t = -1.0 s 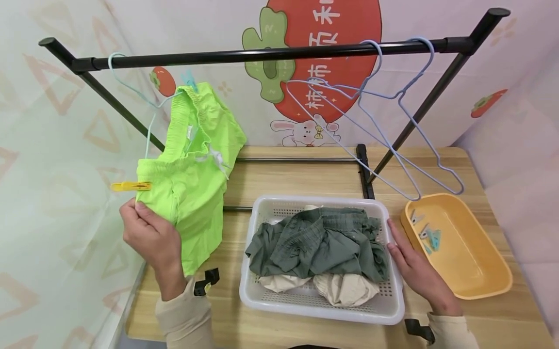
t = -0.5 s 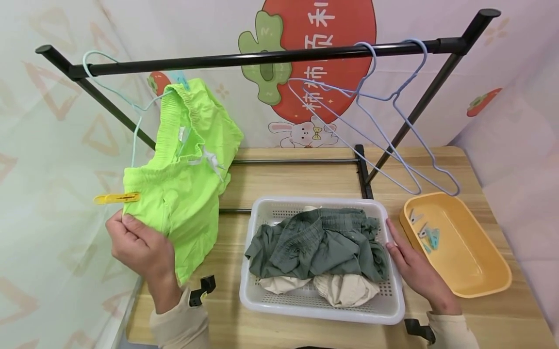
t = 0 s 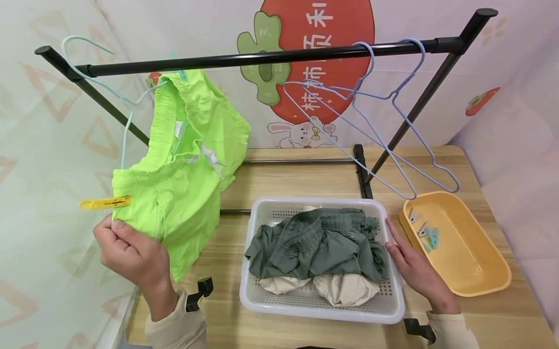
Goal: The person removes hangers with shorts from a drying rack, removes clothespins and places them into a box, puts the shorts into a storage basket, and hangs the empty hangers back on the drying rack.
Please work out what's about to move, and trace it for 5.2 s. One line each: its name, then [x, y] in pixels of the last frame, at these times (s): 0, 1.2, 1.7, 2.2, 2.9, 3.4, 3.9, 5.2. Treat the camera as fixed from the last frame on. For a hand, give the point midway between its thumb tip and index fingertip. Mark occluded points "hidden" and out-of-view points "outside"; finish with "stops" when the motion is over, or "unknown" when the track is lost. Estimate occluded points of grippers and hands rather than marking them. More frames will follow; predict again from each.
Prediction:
neon green shorts: [179, 176] [270, 218] [326, 249] [317, 238] [318, 243] stops
mint green wire hanger: [142, 116] [263, 187] [303, 212] [310, 205] [326, 231] stops
yellow clothespin: [107, 203] [165, 218] [202, 214] [225, 214] [241, 224] [248, 227] stops
teal clothespin: [178, 68] [352, 166] [428, 229] [397, 205] [395, 245] [395, 245] [396, 247] [398, 242]
left hand: [118, 219] [162, 232] [200, 226] [221, 227] [234, 237] [237, 240] [237, 243] [242, 244]

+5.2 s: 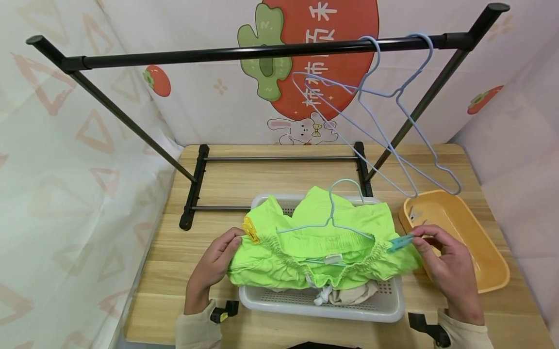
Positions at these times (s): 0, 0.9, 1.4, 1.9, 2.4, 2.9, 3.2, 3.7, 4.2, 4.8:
teal clothespin: [401, 242] [451, 226] [436, 240] [439, 244] [444, 250] stops
right hand: [415, 238] [465, 228] [449, 233] [412, 240] [340, 238] [284, 236] [267, 229] [257, 230] [252, 228] [249, 234]

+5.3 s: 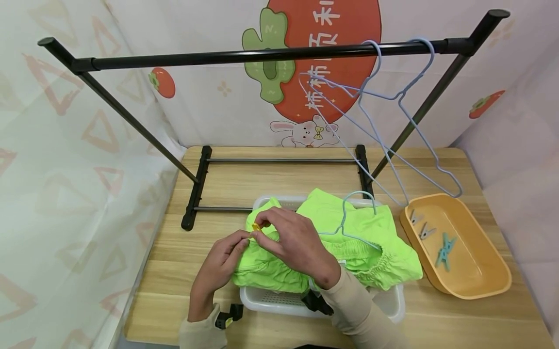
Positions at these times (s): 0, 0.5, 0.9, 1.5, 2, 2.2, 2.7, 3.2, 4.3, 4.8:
mint green wire hanger: [341, 236] [341, 237] [342, 236] [338, 234] [337, 231] [337, 230] [335, 229] [335, 229] [343, 222] [341, 222]
yellow clothespin: [257, 229] [258, 230] [270, 226] [359, 223] [444, 234] [462, 238] [458, 242] hidden hidden hidden
left hand: [252, 244] [251, 244] [251, 243] [250, 238] [251, 232] [250, 232] [249, 232] [248, 232] [262, 230] [268, 230]
right hand: [255, 232] [258, 227] [269, 230] [366, 226] [455, 235] [467, 237] [466, 240] [419, 246] [419, 239] [417, 237]

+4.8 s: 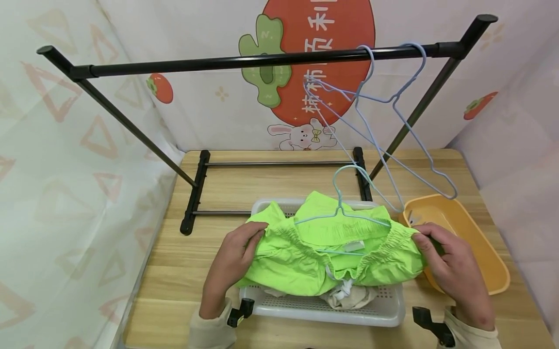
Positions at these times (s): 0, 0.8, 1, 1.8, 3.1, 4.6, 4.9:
mint green wire hanger: [339, 223] [337, 223] [336, 221] [340, 223] [363, 222] [357, 229] [349, 230]
left hand: [267, 232] [267, 233] [263, 231] [267, 231] [244, 231] [252, 229] [257, 234]
right hand: [414, 237] [413, 235] [413, 235] [390, 226] [413, 224] [408, 230] [399, 230]

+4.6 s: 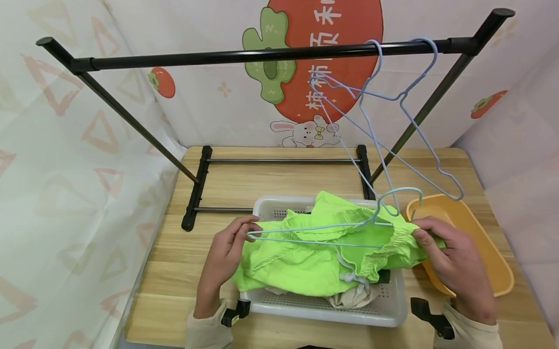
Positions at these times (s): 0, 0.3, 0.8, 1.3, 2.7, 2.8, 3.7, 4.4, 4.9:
mint green wire hanger: [362, 229] [354, 229] [347, 230] [313, 224] [182, 150] [184, 142] [183, 119] [193, 127] [182, 126]
left hand: [255, 227] [260, 233] [262, 243] [231, 241] [151, 231] [154, 223] [156, 197] [166, 200] [169, 212]
right hand: [414, 230] [405, 230] [398, 230] [404, 229] [406, 231] [405, 231] [403, 233] [398, 231] [396, 231]

